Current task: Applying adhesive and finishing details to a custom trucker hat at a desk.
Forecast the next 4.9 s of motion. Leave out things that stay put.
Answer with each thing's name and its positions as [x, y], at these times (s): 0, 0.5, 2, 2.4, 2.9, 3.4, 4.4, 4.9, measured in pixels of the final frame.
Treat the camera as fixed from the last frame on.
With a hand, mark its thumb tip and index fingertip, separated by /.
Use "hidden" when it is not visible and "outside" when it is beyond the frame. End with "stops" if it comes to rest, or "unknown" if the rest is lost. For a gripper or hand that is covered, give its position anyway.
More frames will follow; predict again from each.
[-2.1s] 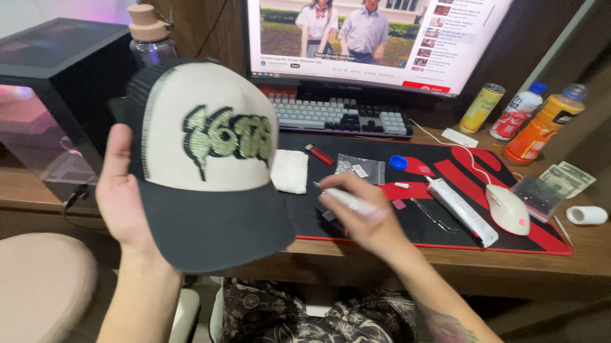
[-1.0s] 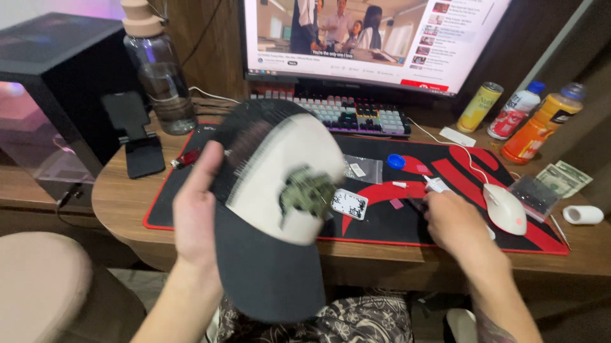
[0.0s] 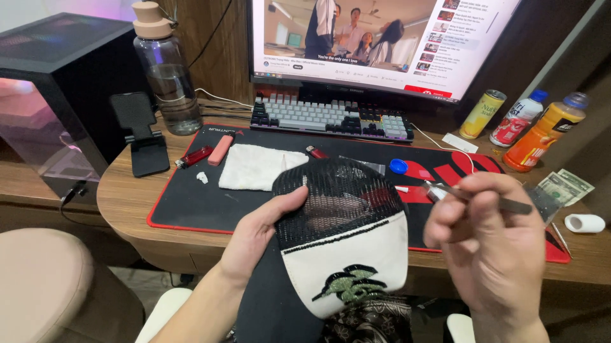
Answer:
black and white trucker hat: [334, 248] [340, 259] [347, 264] stops
metal tweezers: [480, 198] [507, 257] [507, 253] [508, 253] [513, 253] [511, 251] [513, 254] [506, 264]
left hand: [299, 196]/[325, 194] [290, 214]/[313, 206] [297, 228]/[317, 207] [296, 227]/[316, 206] [295, 230]/[313, 205] [295, 224]/[316, 208] [295, 234]/[311, 204] [297, 235]/[313, 208]
right hand: [477, 201]/[463, 190] [465, 256]/[452, 249] [466, 258]/[445, 251] [463, 255]/[445, 250] [474, 255]/[451, 251] [474, 254]/[452, 250] [474, 256]/[452, 251] [464, 263]/[445, 257]

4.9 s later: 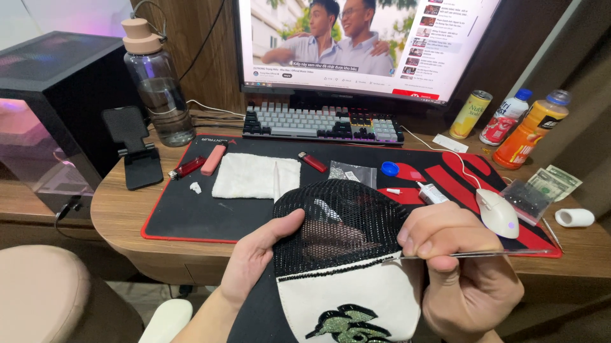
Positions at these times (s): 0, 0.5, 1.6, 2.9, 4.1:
black and white trucker hat: [341, 267] [341, 267] [340, 266] [290, 213] [312, 204]
metal tweezers: [468, 254] [468, 259] [468, 253] [431, 177] [426, 222]
left hand: [288, 240]/[304, 213] [290, 235]/[308, 212] [285, 240]/[302, 214] [230, 182]/[246, 164] [230, 172]/[263, 161]
right hand: [443, 258]/[427, 254] [444, 264]/[427, 256] [441, 258]/[425, 253] [422, 195]/[425, 191] [360, 213]/[333, 206]

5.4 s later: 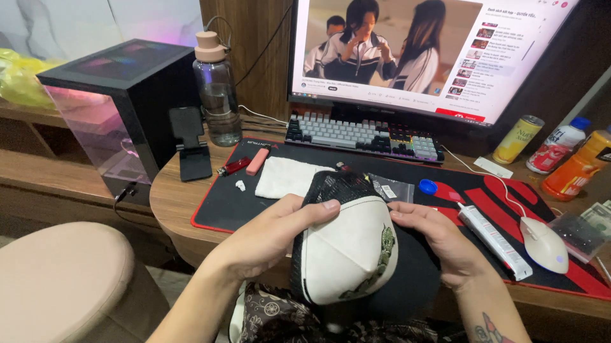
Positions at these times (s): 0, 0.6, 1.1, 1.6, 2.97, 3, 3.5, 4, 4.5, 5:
black and white trucker hat: [358, 246] [390, 259] [397, 279] [390, 263] [399, 182] [399, 181] [385, 181] [356, 190] [350, 193] [362, 178]
left hand: [334, 201]/[327, 224] [370, 236]/[371, 231] [385, 260]/[381, 263] [394, 250]/[359, 199] [322, 190]/[328, 178] [324, 192]/[325, 176] [316, 181]/[351, 162] [303, 173]/[335, 168] [298, 163]/[322, 154] [315, 176]/[301, 150]
right hand: [390, 218]/[374, 210] [419, 232]/[403, 230] [427, 250]/[408, 247] [432, 256]/[418, 245] [472, 179]/[450, 155] [472, 180]/[450, 156] [440, 190]/[434, 169] [404, 203]/[383, 188] [405, 214]/[386, 190] [420, 207]/[399, 197]

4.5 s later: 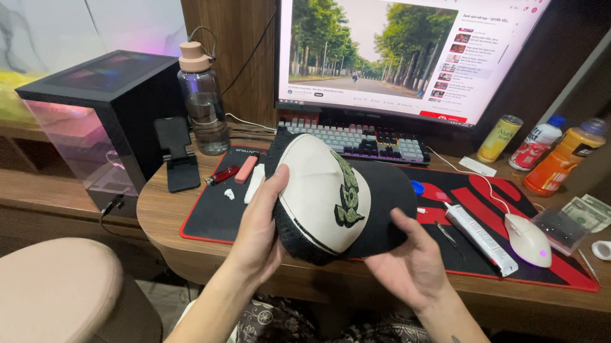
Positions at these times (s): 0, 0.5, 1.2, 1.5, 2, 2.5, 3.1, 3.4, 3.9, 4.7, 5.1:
black and white trucker hat: [336, 197] [348, 181] [344, 201] [328, 211] [361, 196] [359, 186] [283, 185] [251, 171] [259, 168] [251, 157] [268, 159]
left hand: [282, 169]/[307, 160] [301, 181]/[286, 157] [320, 193]/[284, 173] [323, 207]/[302, 180] [280, 174]/[313, 176] [322, 207]/[330, 179] [226, 155]/[250, 139] [215, 163]/[214, 155] [208, 158]/[224, 140] [238, 174]/[245, 129] [264, 208]/[242, 137]
right hand: [390, 215]/[371, 192] [406, 208]/[385, 199] [378, 225]/[341, 223] [375, 219]/[344, 218] [410, 201]/[396, 184] [411, 202]/[385, 184] [423, 196]/[397, 189] [444, 213]/[444, 206] [442, 220]/[447, 218] [313, 203]/[299, 200] [371, 199]/[354, 191]

